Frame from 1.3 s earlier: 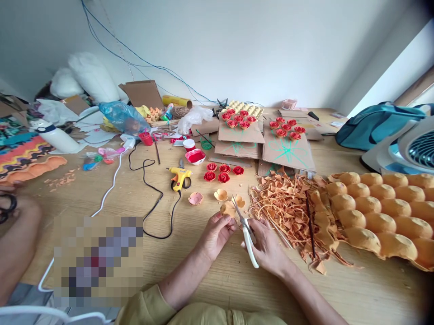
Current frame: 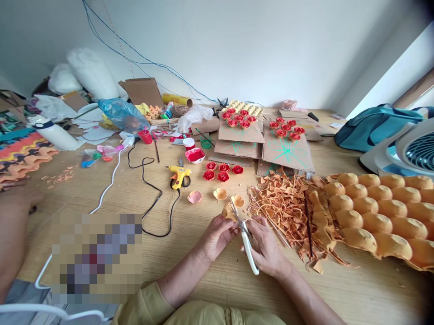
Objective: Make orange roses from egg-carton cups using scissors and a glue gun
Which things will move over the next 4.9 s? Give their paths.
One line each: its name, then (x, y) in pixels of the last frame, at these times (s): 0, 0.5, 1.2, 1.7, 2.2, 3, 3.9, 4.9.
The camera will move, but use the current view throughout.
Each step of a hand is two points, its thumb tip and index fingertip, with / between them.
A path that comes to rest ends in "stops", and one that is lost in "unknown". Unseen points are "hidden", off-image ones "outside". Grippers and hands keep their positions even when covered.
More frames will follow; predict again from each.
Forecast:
white-handled scissors: (245, 235) (245, 236) (245, 234) (267, 217) (260, 217) (246, 227) (245, 232) (246, 234)
orange egg-carton petal cup: (230, 211) (229, 210) (228, 209) (240, 218) (239, 229) (232, 213) stops
left hand: (235, 221)/(233, 224) (233, 219)/(232, 220) (230, 216)/(228, 218) (246, 230)/(247, 221) (237, 220)/(240, 228) (231, 214)/(230, 211) (234, 218)/(235, 217) (232, 219)/(233, 222)
right hand: (239, 244)/(244, 241) (240, 243)/(246, 243) (242, 239)/(250, 244) (248, 231)/(252, 221) (246, 238)/(250, 228) (244, 235)/(254, 238) (244, 239)/(249, 235) (246, 241)/(254, 244)

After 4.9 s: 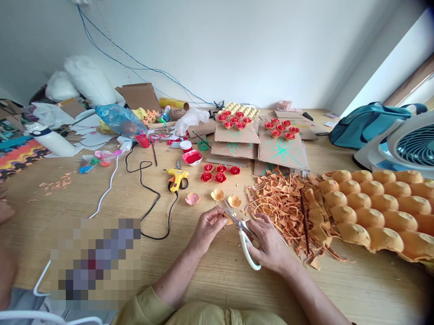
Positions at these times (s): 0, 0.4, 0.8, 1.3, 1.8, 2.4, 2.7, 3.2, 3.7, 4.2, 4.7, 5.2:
white-handled scissors: (243, 233) (244, 233) (249, 224) (257, 214) (264, 212) (261, 217) (258, 218) (242, 232) stops
orange egg-carton petal cup: (227, 216) (225, 216) (229, 217) (238, 235) (240, 227) (239, 219) (233, 213) (226, 209) stops
left hand: (229, 218)/(230, 222) (226, 217)/(228, 221) (228, 218)/(229, 218) (241, 234)/(234, 224) (247, 241)/(246, 226) (245, 232)/(247, 221) (235, 220)/(234, 219) (227, 214)/(224, 221) (231, 214)/(230, 216) (235, 217)/(235, 219) (235, 218)/(235, 223) (231, 217)/(231, 220)
right hand: (243, 240)/(251, 243) (244, 238)/(253, 243) (246, 229)/(253, 237) (244, 231)/(247, 222) (250, 226)/(252, 216) (244, 230)/(250, 221) (244, 230)/(249, 225) (234, 238)/(239, 241) (233, 241)/(239, 241) (237, 245)/(236, 240) (240, 243)/(237, 242) (239, 241)/(241, 243)

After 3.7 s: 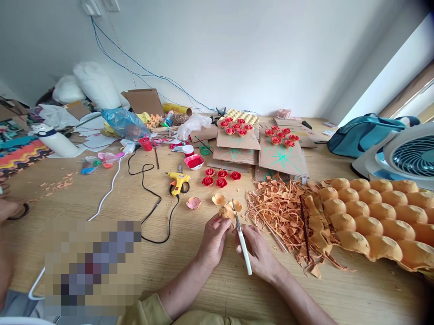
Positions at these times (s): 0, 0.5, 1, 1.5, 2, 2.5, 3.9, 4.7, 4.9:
white-handled scissors: (241, 237) (244, 238) (245, 239) (244, 239) (244, 239) (252, 229) (246, 227) (235, 269) (219, 247)
orange egg-carton petal cup: (227, 212) (230, 213) (231, 214) (229, 213) (227, 213) (231, 213) (205, 206) stops
left hand: (233, 219)/(232, 221) (236, 222)/(236, 224) (236, 223)/(237, 227) (233, 221)/(233, 225) (229, 220)/(228, 223) (233, 223)/(234, 220) (200, 213)/(204, 214) stops
right hand: (234, 246)/(240, 246) (239, 250)/(237, 246) (241, 248)/(238, 247) (240, 246)/(242, 248) (240, 244)/(242, 250) (242, 237)/(244, 237) (247, 233)/(252, 243) (238, 272)/(244, 275) (222, 251)/(227, 248)

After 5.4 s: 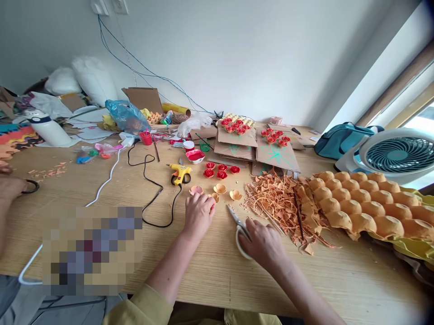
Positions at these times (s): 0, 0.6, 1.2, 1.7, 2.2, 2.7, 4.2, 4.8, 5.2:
white-handled scissors: (241, 230) (248, 234) (227, 221) (247, 219) (244, 223) (247, 207) stops
orange egg-carton petal cup: (235, 195) (235, 195) (215, 199) (214, 196) (217, 196) (230, 199) (232, 207) stops
thin wooden stick: (271, 218) (271, 218) (271, 218) hidden hidden hidden (280, 222) (315, 217) (321, 216)
left hand: (212, 205)/(214, 207) (230, 201)/(234, 197) (214, 191)/(214, 192) (216, 194)/(217, 195) (218, 197)/(220, 199) (225, 204)/(225, 208) (218, 199)/(222, 199) (222, 201)/(225, 203) (224, 202)/(227, 205)
right hand: (244, 234)/(249, 234) (251, 237)/(257, 238) (229, 222)/(234, 222) (248, 221)/(253, 226) (247, 223)/(253, 226) (248, 212)/(255, 212) (294, 233)/(293, 238) (333, 233)/(325, 242) (294, 226)/(292, 234)

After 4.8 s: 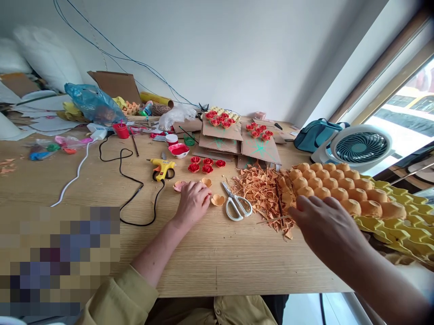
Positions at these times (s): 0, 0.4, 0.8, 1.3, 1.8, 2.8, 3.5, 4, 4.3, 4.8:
orange egg-carton petal cup: (218, 200) (218, 200) (222, 201) (221, 201) (219, 202) (224, 205) (226, 208) (229, 210) (227, 210) (231, 209)
thin wooden stick: (293, 204) (298, 204) (288, 198) (237, 204) (243, 200) (255, 204) (260, 207) (263, 215) (264, 213) (266, 212)
left hand: (208, 195)/(211, 197) (210, 196)/(212, 199) (227, 210)/(222, 213) (219, 206)/(221, 199) (222, 206)/(222, 196) (231, 214)/(230, 196) (230, 215)/(231, 202) (230, 219)/(229, 206) (229, 219)/(231, 204) (231, 210)/(237, 201)
right hand: (307, 217)/(301, 226) (275, 215)/(274, 222) (251, 195)/(255, 202) (238, 209)/(241, 210) (243, 205)/(246, 205) (243, 203)/(235, 203) (236, 208)/(238, 212) (238, 210)/(230, 205) (239, 208)/(230, 206) (242, 207)/(232, 204)

